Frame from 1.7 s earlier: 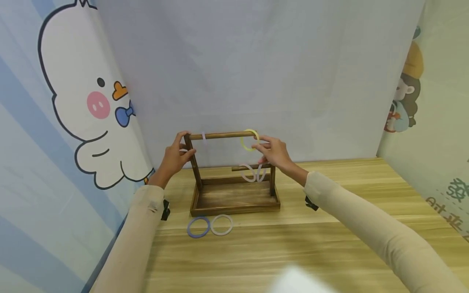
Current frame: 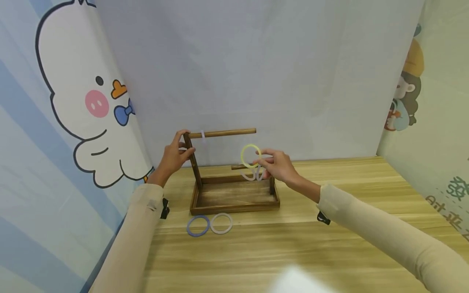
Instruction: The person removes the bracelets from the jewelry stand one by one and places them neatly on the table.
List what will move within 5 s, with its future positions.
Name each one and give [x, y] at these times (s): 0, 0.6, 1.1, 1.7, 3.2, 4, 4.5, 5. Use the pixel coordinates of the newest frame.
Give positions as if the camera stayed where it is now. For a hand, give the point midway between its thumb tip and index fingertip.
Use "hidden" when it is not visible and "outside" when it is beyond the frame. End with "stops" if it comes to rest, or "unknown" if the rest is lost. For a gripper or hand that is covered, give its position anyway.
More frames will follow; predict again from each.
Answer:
yellow bracelet: [251, 155] [244, 180] [242, 198] [243, 215] [240, 222] stops
right hand: [252, 156] [248, 177] [247, 193] [247, 207] [246, 214] [247, 211] [243, 200] [234, 188]

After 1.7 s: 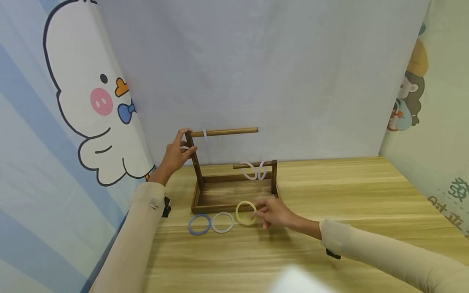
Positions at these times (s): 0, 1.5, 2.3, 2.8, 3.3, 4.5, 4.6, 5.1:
right hand: [250, 206] [249, 212] [250, 209] [246, 198] [237, 187] [225, 170] [224, 169] [221, 163]

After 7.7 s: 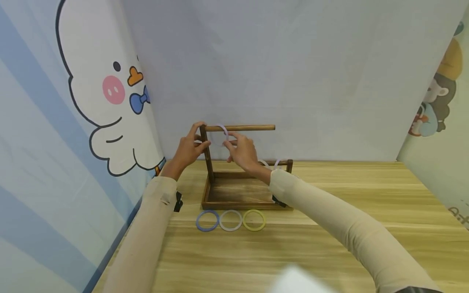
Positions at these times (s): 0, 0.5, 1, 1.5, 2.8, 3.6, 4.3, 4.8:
lavender bracelet: [219, 136] [221, 136] [229, 136] [238, 136] [259, 136] [273, 136] [280, 139] [282, 149]
right hand: [222, 137] [224, 138] [229, 138] [237, 138] [258, 138] [273, 137] [280, 142] [283, 152]

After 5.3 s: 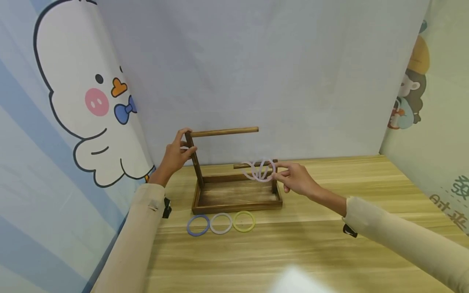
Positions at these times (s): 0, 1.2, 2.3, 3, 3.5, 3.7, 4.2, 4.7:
lavender bracelet: [264, 170] [263, 211] [264, 219] stops
right hand: [267, 169] [266, 205] [269, 211] [269, 212] [269, 212] [269, 210] [258, 197] [252, 185]

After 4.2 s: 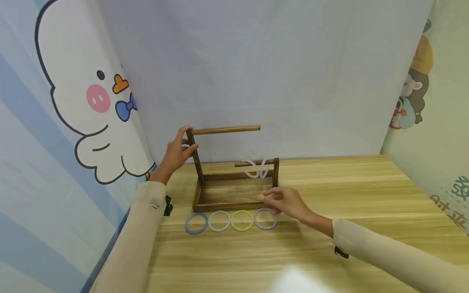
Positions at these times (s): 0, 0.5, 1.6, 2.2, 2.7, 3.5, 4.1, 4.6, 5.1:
pale pink bracelet: [251, 169] [251, 169] [251, 169] [251, 169] [249, 170] [247, 170] [242, 171] [235, 173] [230, 186]
right hand: [260, 195] [254, 184] [252, 177] [251, 170] [250, 171] [248, 171] [244, 171] [237, 174] [233, 186]

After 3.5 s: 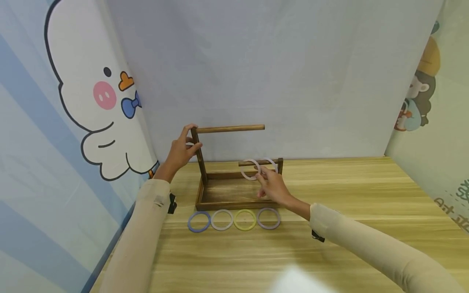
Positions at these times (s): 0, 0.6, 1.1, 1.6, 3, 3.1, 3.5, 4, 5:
pale pink bracelet: [251, 169] [246, 170] [238, 172] [233, 185] [217, 217] [217, 218] [215, 224] [213, 231] [210, 239]
right hand: [251, 170] [247, 170] [241, 173] [237, 185] [222, 211] [221, 212] [219, 217] [217, 220] [216, 230]

